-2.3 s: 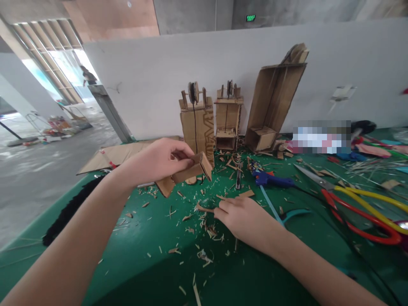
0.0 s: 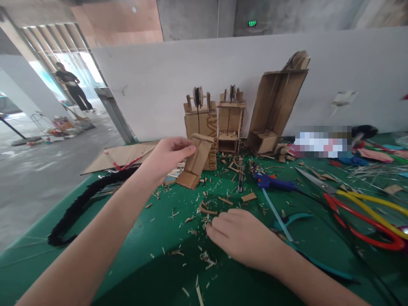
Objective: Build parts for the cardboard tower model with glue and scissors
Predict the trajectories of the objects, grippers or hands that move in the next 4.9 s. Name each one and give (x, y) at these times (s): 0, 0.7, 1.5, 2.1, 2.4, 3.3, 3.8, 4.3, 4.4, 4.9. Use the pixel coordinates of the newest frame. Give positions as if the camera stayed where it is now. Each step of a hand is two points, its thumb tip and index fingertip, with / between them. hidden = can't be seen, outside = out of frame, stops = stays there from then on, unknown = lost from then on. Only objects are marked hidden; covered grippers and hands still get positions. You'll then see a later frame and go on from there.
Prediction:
small U-shaped cardboard box: (195, 162) (179, 173) (179, 188) (179, 190) (178, 191) (178, 192) (179, 196) (178, 193) (178, 191) (181, 191)
left hand: (198, 148)/(198, 151) (187, 164)/(189, 166) (163, 197)/(178, 165) (163, 206)/(173, 175) (165, 204)/(171, 173) (166, 206)/(172, 178) (181, 195)/(182, 194) (178, 187)/(180, 190) stops
right hand: (215, 233)/(213, 234) (222, 227)/(224, 231) (211, 210)/(212, 182) (189, 204)/(191, 178) (189, 200)/(188, 182) (189, 204)/(189, 187) (188, 209)/(189, 190) (188, 211)/(191, 181) (189, 209)/(192, 179) (194, 205)/(190, 183)

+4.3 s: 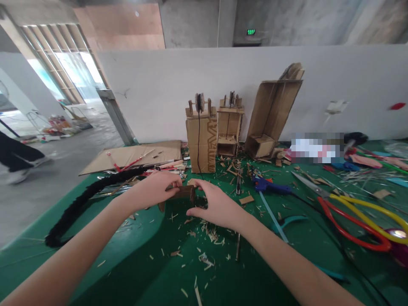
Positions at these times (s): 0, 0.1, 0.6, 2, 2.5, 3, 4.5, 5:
small U-shaped cardboard box: (179, 195) (179, 192) (182, 192) (170, 152) stops
left hand: (178, 188)/(179, 192) (177, 186)/(179, 190) (179, 187)/(180, 191) (165, 148)/(168, 147) (172, 151)/(175, 146) (187, 186)/(190, 175) (115, 227)/(119, 235) unknown
right hand: (187, 212)/(191, 183) (189, 211)/(192, 181) (193, 207)/(190, 185) (209, 233)/(200, 210) (216, 213)/(213, 216) (231, 204)/(219, 182) (218, 213)/(210, 207) (218, 214)/(210, 207)

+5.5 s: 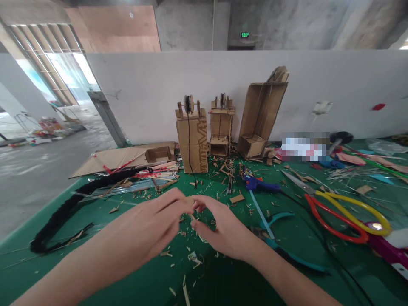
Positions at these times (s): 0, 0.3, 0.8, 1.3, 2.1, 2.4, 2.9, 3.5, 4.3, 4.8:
cardboard disc with stick handle: (190, 201) (190, 201) (190, 201) (191, 201) (183, 205) (183, 207) (185, 207) (186, 207) (186, 207) (189, 208)
thin metal wire: hidden (186, 145) (239, 159) (251, 180) (271, 214) (269, 214) (263, 220) (260, 222) (254, 222) (253, 224)
right hand: (196, 222)/(191, 199) (216, 191)/(218, 158) (228, 161)/(230, 168) (244, 203)/(240, 211) (208, 209)/(203, 208) (207, 213)/(198, 207) (207, 214)/(198, 208) (207, 213)/(200, 211) (204, 213)/(199, 214) (204, 213)/(200, 217)

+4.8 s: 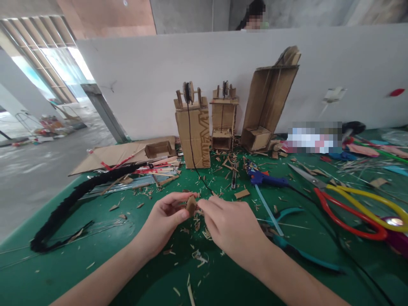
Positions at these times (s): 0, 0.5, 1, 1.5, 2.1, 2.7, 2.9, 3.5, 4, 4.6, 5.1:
cardboard disc with stick handle: (191, 205) (192, 211) (192, 215) (189, 211) (190, 214) (192, 218) (192, 219) (195, 215) (194, 218) (196, 214) (193, 213)
thin metal wire: (261, 221) (263, 226) (260, 226) (256, 226) (254, 228) (253, 228) (252, 228) (252, 228) (251, 224) (253, 221) (252, 208)
left hand: (190, 211)/(191, 196) (197, 225)/(195, 201) (197, 230)/(195, 203) (192, 226)/(192, 200) (188, 216)/(190, 201) (191, 221)/(193, 203) (191, 220)/(192, 203) (192, 219)/(195, 200) (193, 219)/(195, 204) (195, 214)/(198, 206) (189, 210)/(192, 199)
right hand: (208, 210)/(202, 214) (205, 212)/(200, 221) (205, 216)/(197, 223) (204, 212)/(196, 219) (204, 215)/(195, 220) (205, 221)/(199, 230) (205, 222)/(199, 232) (205, 217)/(199, 223) (206, 219)/(201, 226) (208, 222)/(203, 223) (210, 213)/(199, 209)

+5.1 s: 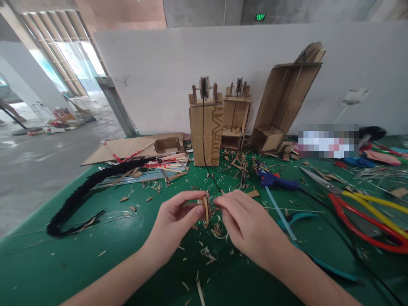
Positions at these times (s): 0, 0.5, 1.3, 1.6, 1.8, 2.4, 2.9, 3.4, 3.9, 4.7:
cardboard disc with stick handle: (206, 209) (210, 214) (206, 213) (205, 213) (211, 218) (212, 218) (211, 217) (210, 218) (212, 213) (207, 223)
thin metal wire: (269, 209) (266, 212) (264, 205) (260, 199) (259, 200) (256, 195) (251, 192) (244, 189) (217, 176) (204, 173)
left hand: (202, 207)/(205, 196) (209, 214)/(208, 202) (206, 215)/(207, 202) (207, 213)/(206, 203) (211, 218)/(210, 206) (205, 220)/(212, 206) (203, 219)/(209, 209) (202, 217)/(207, 214) (201, 216)/(201, 218) (203, 232)/(194, 230)
right hand: (224, 210)/(212, 206) (220, 220)/(209, 206) (227, 219)/(214, 216) (225, 209)/(212, 212) (222, 220)/(210, 217) (218, 226)/(211, 214) (215, 226)/(208, 215) (214, 228)/(205, 219) (219, 216)/(210, 201) (216, 225)/(200, 215)

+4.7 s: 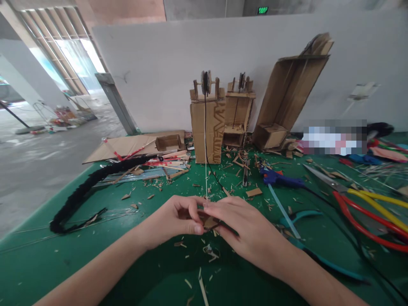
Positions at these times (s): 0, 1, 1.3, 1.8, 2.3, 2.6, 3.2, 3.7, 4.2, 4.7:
thin metal wire: (206, 170) (202, 170) (187, 160) (183, 170) (181, 175) (174, 156) (181, 163) (188, 162) (191, 168) (190, 171)
left hand: (206, 230)/(196, 228) (216, 225)/(211, 215) (217, 227)/(210, 219) (216, 227)/(209, 214) (214, 228)/(212, 215) (214, 227)/(211, 216) (212, 220)/(208, 207) (210, 222)/(205, 209) (208, 223)/(206, 217) (210, 213)/(210, 211)
right hand: (218, 223)/(202, 213) (209, 220)/(206, 218) (213, 217)/(213, 223) (212, 209)/(214, 217) (216, 210)/(220, 212) (217, 210)/(216, 216) (218, 222)/(205, 219) (216, 221)/(203, 221) (216, 226)/(204, 229) (215, 224)/(204, 219)

